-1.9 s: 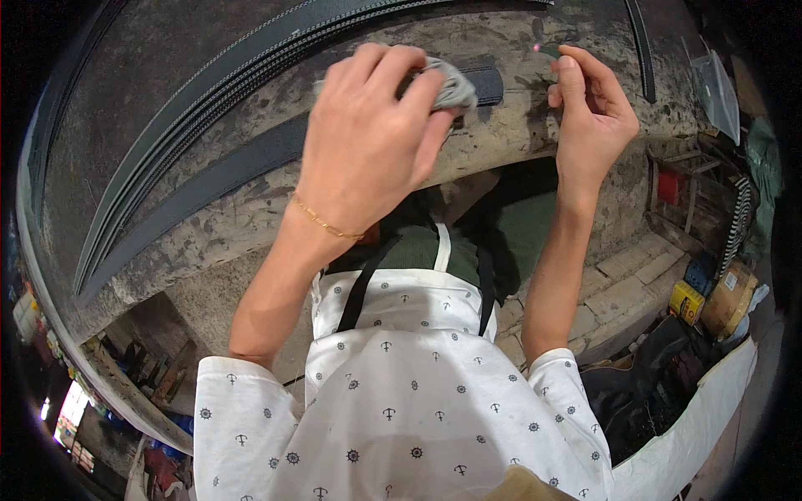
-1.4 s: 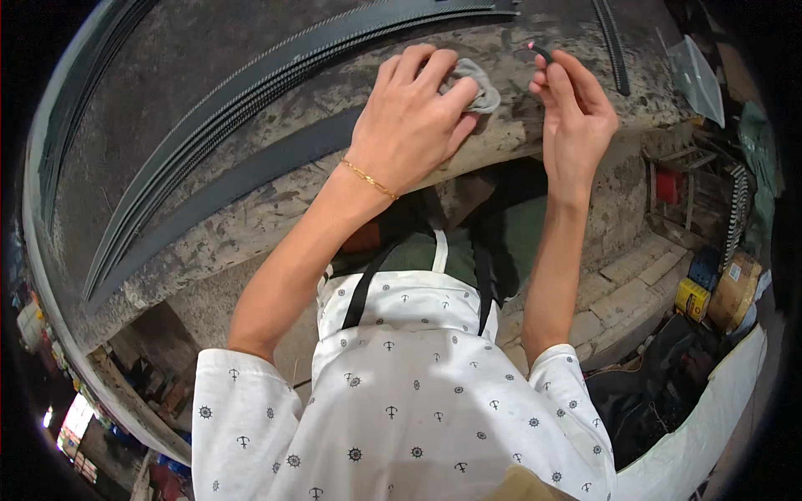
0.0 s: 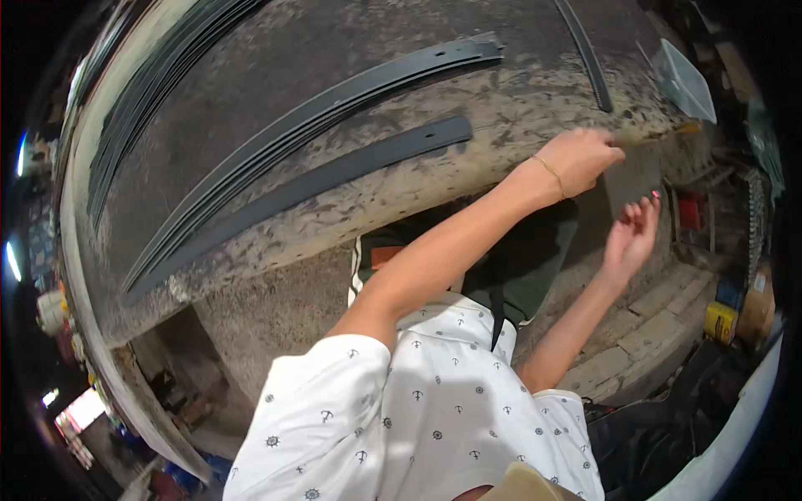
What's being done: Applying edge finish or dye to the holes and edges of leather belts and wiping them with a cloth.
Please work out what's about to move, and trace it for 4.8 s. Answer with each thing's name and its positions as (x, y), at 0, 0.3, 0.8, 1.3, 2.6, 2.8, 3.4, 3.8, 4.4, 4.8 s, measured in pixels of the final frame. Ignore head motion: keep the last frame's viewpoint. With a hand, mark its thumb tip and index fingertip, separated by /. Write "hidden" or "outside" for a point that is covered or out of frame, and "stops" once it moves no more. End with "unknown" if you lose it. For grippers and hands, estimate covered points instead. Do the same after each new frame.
small green stick with glowing tip: (655, 198) (641, 215) (564, 131) (514, 110) (528, 114) (533, 106) (551, 103) (584, 138) (595, 145) (655, 146)
left hand: (588, 175)/(613, 159) (421, 144)/(444, 114) (455, 159)/(482, 140) (457, 160)/(473, 139) (472, 161)/(480, 137) (472, 166)/(476, 147) (462, 158)/(480, 139) (455, 163)/(474, 143) (456, 156)/(474, 138) (452, 159)/(468, 143)
right hand: (653, 208)/(653, 197) (638, 222)/(638, 209) (574, 141)/(566, 120) (526, 117)/(522, 106) (536, 117)/(533, 107) (544, 112)/(539, 100) (558, 114)/(553, 99) (586, 150)/(590, 142) (599, 152)/(600, 146) (658, 154)/(661, 146)

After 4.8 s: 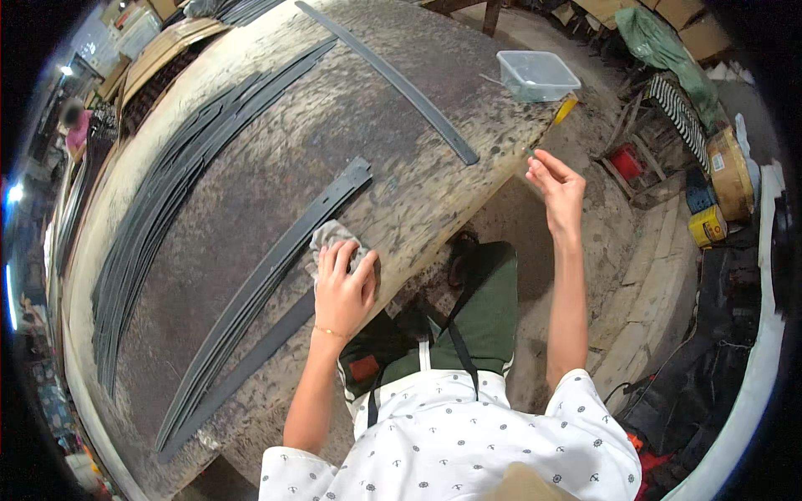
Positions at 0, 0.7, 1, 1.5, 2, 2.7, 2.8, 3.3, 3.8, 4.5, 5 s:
gray cloth rag: (336, 245) (334, 239) (351, 251) (351, 251) (351, 251) (351, 251) (351, 251) (351, 251) (178, 251) (197, 238) (197, 238)
small green stick with glowing tip: (530, 154) (566, 88) (564, 86) (571, 87) (563, 88) (564, 91) (565, 91) hidden hidden hidden hidden
black leather belt strap: (267, 347) (267, 347) (267, 347) (267, 347) (267, 347) (267, 347) (267, 347) (267, 347) (273, 340) (252, 359) (228, 376)
left hand: (368, 272)/(373, 255) (367, 272)/(372, 254) (435, 212)/(425, 195) (468, 209)/(462, 204) (466, 211)/(462, 205) (466, 211)/(463, 205) (467, 212)/(463, 206) (454, 232)/(449, 215) (240, 242)/(229, 240) (334, 298)/(317, 284) (341, 329)/(338, 330)
right hand: (535, 159)/(536, 149) (565, 82)/(566, 78) (565, 80)/(564, 77) (572, 79)/(571, 74) (561, 79)/(557, 75) (562, 84)/(558, 79) (562, 83)/(559, 77) (541, 100)/(539, 89) (380, 253)/(367, 230) (363, 226)/(361, 213) (375, 267)/(398, 271)

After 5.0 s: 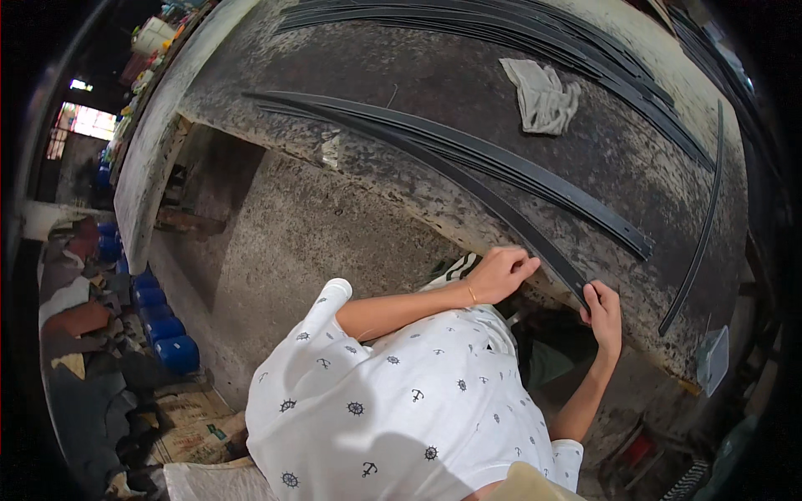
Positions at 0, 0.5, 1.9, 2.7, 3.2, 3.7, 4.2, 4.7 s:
small green stick with glowing tip: hidden hidden (707, 378) hidden hidden (704, 376) (707, 376) (691, 358)
black leather belt strap: (457, 175) (488, 213) (714, 221) (713, 258) stops
black leather belt strap: (470, 143) (470, 143) hidden (484, 151) (515, 225) (502, 219) (500, 223) (495, 215)
left hand: (534, 270)/(528, 265) (402, 136)/(411, 118) (713, 183)/(712, 163) (533, 184)/(538, 161) (570, 271)/(585, 253) (410, 164)/(403, 143) (406, 168)/(402, 145) (374, 145)/(369, 135)
right hand: (586, 282)/(584, 300) (591, 345)/(585, 354) (650, 319)/(636, 322) (653, 265)/(669, 262) (694, 335)/(698, 329) (711, 369)/(713, 368) (711, 371)/(714, 366) (694, 365)/(694, 359)

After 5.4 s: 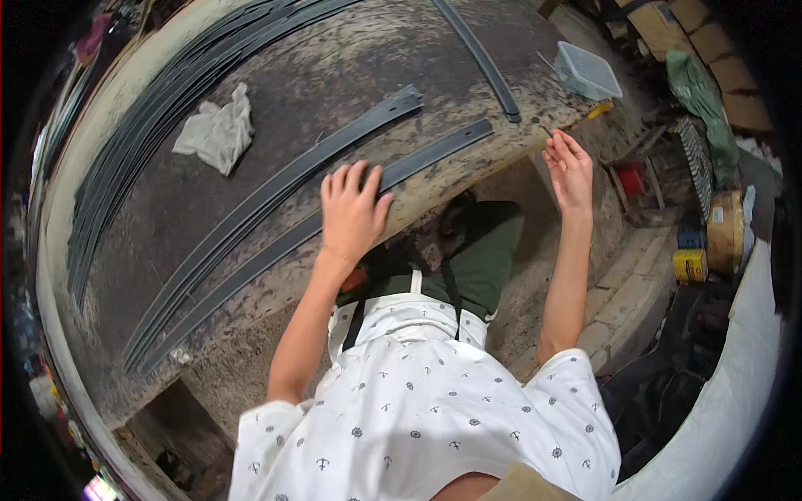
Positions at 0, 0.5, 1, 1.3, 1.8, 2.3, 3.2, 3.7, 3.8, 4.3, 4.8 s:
small green stick with glowing tip: (549, 132) hidden hidden hidden hidden hidden (505, 140) (482, 141) (460, 143) (453, 138) (444, 146)
black leather belt strap: (313, 223) (256, 272) (266, 261) (298, 261) (273, 288) (299, 246) (309, 232) (317, 227) (318, 227) (324, 223) (325, 224)
left hand: (384, 194)/(378, 170) (365, 216)/(350, 194) (219, 316)/(203, 298) (220, 328)/(213, 319) (236, 332)/(225, 327) (166, 337)/(157, 327) (397, 169)/(390, 147) (420, 174)/(416, 170) (415, 177)/(413, 172) (420, 178)/(413, 171) (411, 179)/(412, 170)
right hand: (558, 136)/(551, 130) (553, 132)/(544, 128) (565, 136)/(557, 130) (570, 141)/(562, 132) (572, 137)/(566, 125) (550, 137)/(545, 126) (510, 140)/(503, 134) (488, 142)/(482, 135) (469, 142)/(466, 136) (459, 137)/(456, 132) (455, 142)/(453, 138)

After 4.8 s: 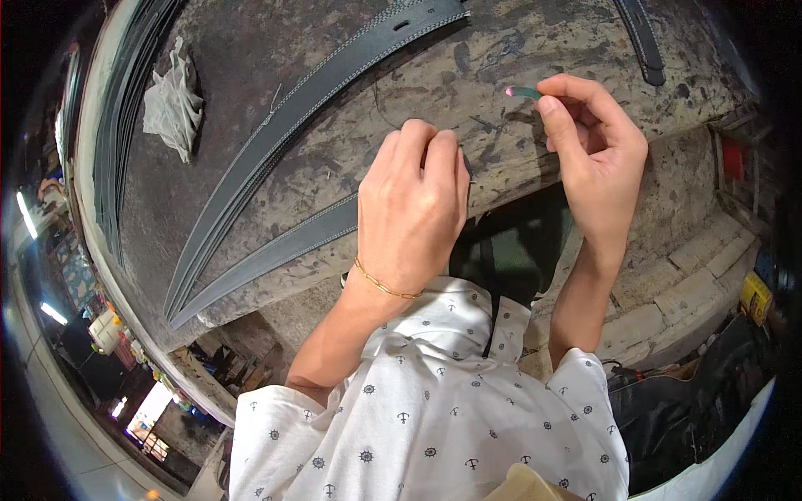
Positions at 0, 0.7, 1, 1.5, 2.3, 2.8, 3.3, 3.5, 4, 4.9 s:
small green stick with glowing tip: (524, 93) (477, 127) (472, 144) (513, 111) (479, 144) (507, 113) (485, 133) (475, 138) (466, 143) (478, 128)
black leather belt strap: (307, 234) (310, 234) (310, 235) (304, 236) (302, 237) (295, 240) (299, 238) (300, 240) (298, 240) (283, 251)
left hand: (452, 153)/(454, 142) (445, 165)/(444, 148) (447, 165)/(444, 151) (452, 161)/(454, 142) (448, 166)/(448, 151) (455, 157)/(459, 147) (453, 154)/(452, 144) (444, 151)/(446, 139) (442, 150)/(441, 138) (382, 143)/(371, 122)
right hand: (545, 98)/(541, 87) (499, 131)/(503, 122) (495, 146)/(496, 135) (529, 116)/(530, 103) (506, 140)/(504, 133) (523, 114)/(523, 105) (505, 139)/(507, 130) (497, 143)/(499, 134) (486, 149)/(491, 138) (496, 135)/(499, 125)

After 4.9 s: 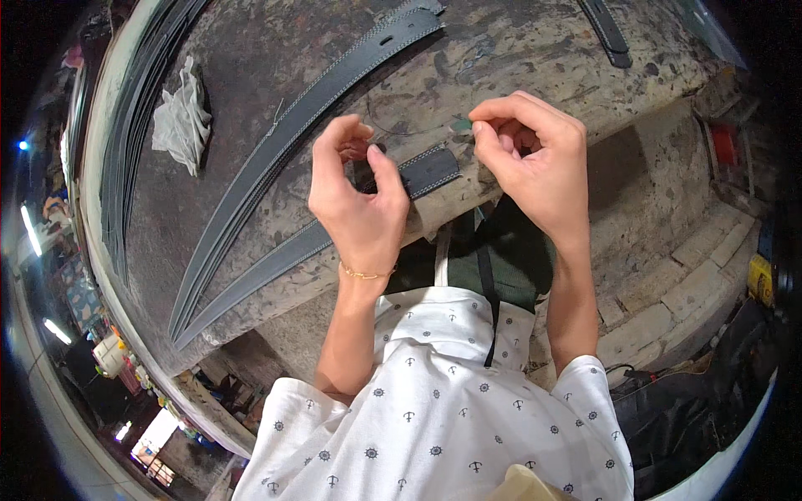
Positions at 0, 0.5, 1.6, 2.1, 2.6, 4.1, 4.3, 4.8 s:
gray cloth rag: (182, 119) (182, 119) (165, 138) (364, 74) (477, 136) (354, 164) (351, 160) (429, 130)
small green stick with glowing tip: (461, 125) (456, 134) (586, 110) (604, 111) (693, 193) (471, 127) (481, 110) (562, 58)
left hand: (375, 147)/(364, 127) (329, 139)/(324, 133) (186, 134)/(174, 124) (391, 132)/(393, 85) (435, 172)/(449, 134) (379, 169)/(364, 152) (365, 164)/(357, 131) (440, 161)/(436, 149)
right hand: (478, 130)/(480, 120) (477, 135)/(477, 126) (594, 130)/(597, 119) (624, 124)/(623, 117) (694, 206)/(694, 193) (490, 124)/(473, 114) (502, 111)/(486, 100) (586, 72)/(570, 46)

